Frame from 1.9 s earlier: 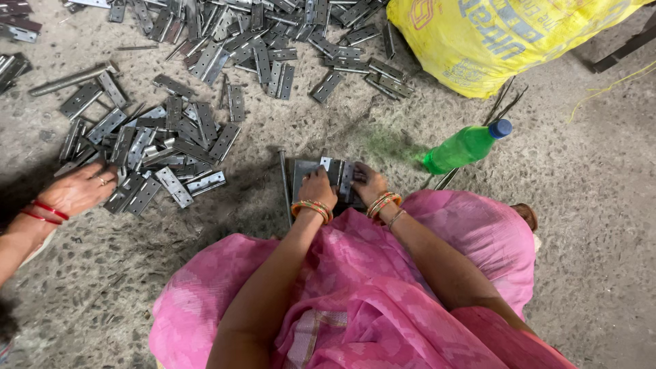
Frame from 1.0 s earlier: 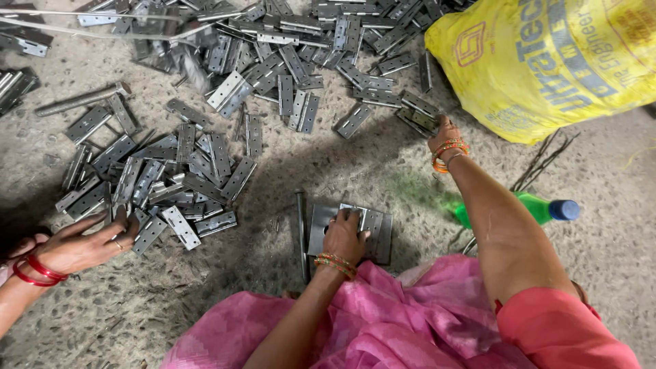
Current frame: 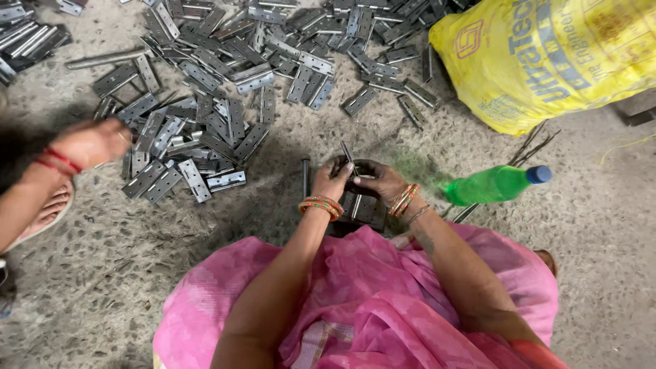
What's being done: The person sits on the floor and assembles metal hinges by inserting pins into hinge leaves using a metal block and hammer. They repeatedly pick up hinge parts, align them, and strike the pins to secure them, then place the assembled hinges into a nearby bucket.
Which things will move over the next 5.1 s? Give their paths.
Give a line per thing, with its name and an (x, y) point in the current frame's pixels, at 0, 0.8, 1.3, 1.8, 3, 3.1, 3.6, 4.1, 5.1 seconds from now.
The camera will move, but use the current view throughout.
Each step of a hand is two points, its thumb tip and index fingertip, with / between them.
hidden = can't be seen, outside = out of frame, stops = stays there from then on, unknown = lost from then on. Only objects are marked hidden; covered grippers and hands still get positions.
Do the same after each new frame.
steel butt hinge: (348, 162) (366, 180) (348, 188) hidden hidden hidden hidden hidden hidden
steel butt hinge: (411, 112) (411, 112) (411, 112) (411, 112) (393, 138) (378, 146) (369, 174) (385, 180) (315, 172)
left hand: (353, 162)/(352, 160) (359, 174)/(351, 166) (341, 179)/(337, 174) (343, 205)/(339, 193) (339, 185)/(330, 173) (340, 180)/(331, 170) (357, 178)/(357, 170) (373, 191)/(375, 184) (311, 186)/(306, 173)
right hand: (354, 179)/(348, 164) (374, 186)/(374, 172) (371, 191)/(374, 178) (379, 171)/(387, 159) (388, 137)/(393, 133) (372, 138)/(377, 139) (368, 158)/(366, 153) (386, 168)/(380, 162) (332, 210)/(333, 181)

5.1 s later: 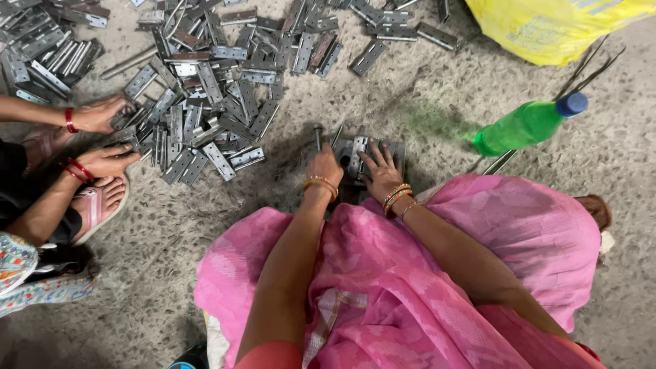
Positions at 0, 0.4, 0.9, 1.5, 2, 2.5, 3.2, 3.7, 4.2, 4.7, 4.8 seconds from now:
steel butt hinge: (334, 140) (332, 120) (356, 134) (387, 150) (398, 159) (395, 155) (392, 157) (343, 144) hidden hidden hidden
stack of steel hinges: (369, 157) (369, 157) (369, 157) (369, 157) (369, 157) (369, 157) (369, 157) (369, 157) (382, 163) (395, 161) (398, 156)
left hand: (334, 156)/(328, 143) (332, 139)/(321, 136) (332, 144)/(322, 140) (368, 162)/(364, 150) (386, 171)/(378, 160) (370, 167)/(369, 159) (374, 159)/(375, 160) (337, 145)/(333, 147) (351, 166)/(346, 166) (383, 175)/(378, 174) (387, 179)/(386, 174)
right hand: (358, 177)/(356, 148) (356, 177)/(354, 148) (357, 178)/(355, 148) (382, 140)/(383, 133) (393, 154)/(396, 142) (391, 154)/(388, 133) (399, 162)/(400, 153) (406, 139)/(408, 129) (401, 138)/(403, 145) (397, 137)/(414, 157) (388, 145)/(411, 155)

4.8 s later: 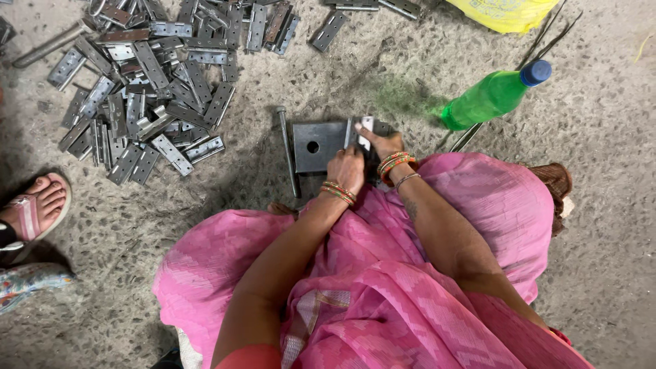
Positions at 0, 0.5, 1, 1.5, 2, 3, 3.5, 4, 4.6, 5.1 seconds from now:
long steel bolt used as a hammer: (288, 152) (288, 152) (288, 152) (288, 152) (288, 152) (288, 152) (272, 138) (369, 125) (339, 131) (349, 132)
stack of steel hinges: (366, 136) (367, 136) (354, 131) (341, 140) (346, 134) (352, 133) stops
left hand: (358, 160)/(357, 155) (357, 150)/(342, 128) (350, 137)/(330, 117) (335, 145)/(333, 119) (335, 143)/(335, 115) (287, 171)/(279, 163) (270, 145)/(266, 155) (318, 162)/(312, 152) (314, 159)/(309, 151) (325, 160)/(320, 151)
right hand: (356, 125)/(381, 134) (361, 134)/(383, 133) (347, 134)/(365, 112) (336, 149)/(341, 121) (338, 149)/(338, 119) (330, 142)/(331, 117) stops

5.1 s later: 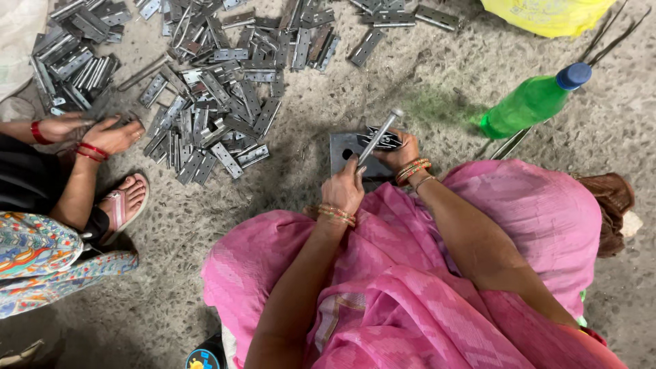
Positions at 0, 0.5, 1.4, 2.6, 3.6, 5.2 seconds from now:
long steel bolt used as a hammer: (377, 138) (378, 143) (364, 137) (337, 129) (320, 152) (320, 152)
stack of steel hinges: (381, 139) (381, 140) (381, 139) (378, 139) (382, 141) (219, 197)
left hand: (361, 168)/(357, 160) (363, 172)/(358, 161) (346, 165)/(342, 153) (333, 154)/(330, 155) (388, 150)/(370, 125) (231, 217)/(216, 197)
right hand: (368, 150)/(371, 132) (368, 150)/(373, 130) (367, 152)/(369, 132) (367, 151)/(369, 130) (373, 147)/(385, 132) (339, 151)/(317, 127)

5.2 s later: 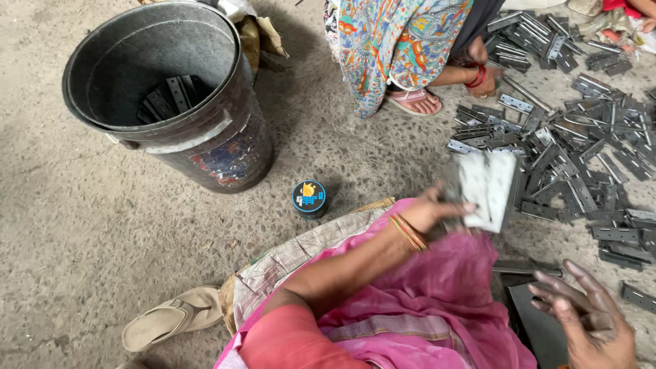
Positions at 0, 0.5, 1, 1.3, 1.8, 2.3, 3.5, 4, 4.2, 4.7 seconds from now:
stack of steel hinges: (482, 191) (177, 12) hidden hidden hidden hidden hidden hidden hidden hidden
steel butt hinge: (639, 298) (639, 298) (639, 298) (639, 298) (639, 298) (635, 304) (541, 299) (589, 346) (578, 332) (583, 320)
left hand: (471, 206)/(471, 185) (180, 9)/outside (436, 89)/(440, 92) (528, 212)/(522, 216) (547, 297)/(552, 290) (587, 296)/(603, 281) (502, 296)/(503, 295) (532, 329)/(550, 321) (513, 305)/(525, 299) (515, 297)/(521, 291)

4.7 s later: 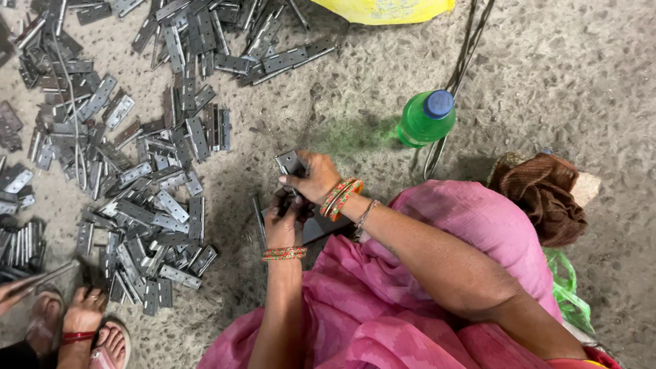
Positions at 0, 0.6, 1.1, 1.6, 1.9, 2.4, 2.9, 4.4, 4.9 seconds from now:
steel butt hinge: (292, 172) (310, 163) (361, 135) (375, 147) (359, 157) stops
long thin metal wire rods: (458, 77) (458, 77) (458, 77) (458, 77) (458, 77) (458, 77) (458, 77) (501, 83) (425, 157)
left hand: (299, 198)/(293, 187) (321, 189)/(315, 180) (342, 171)/(341, 166) (328, 166)/(328, 161) (284, 156)/(276, 155) (294, 104)/(282, 93) (333, 184)/(333, 182) (429, 153)/(428, 154) (377, 222)/(344, 182)
right hand: (285, 180)/(298, 168) (311, 164)/(317, 155) (357, 129)/(369, 113) (378, 131)/(384, 104) (351, 121)/(358, 92) (344, 131)/(347, 106) (301, 137)/(301, 114) (522, 29)/(532, 33) (453, 41)/(443, 35)

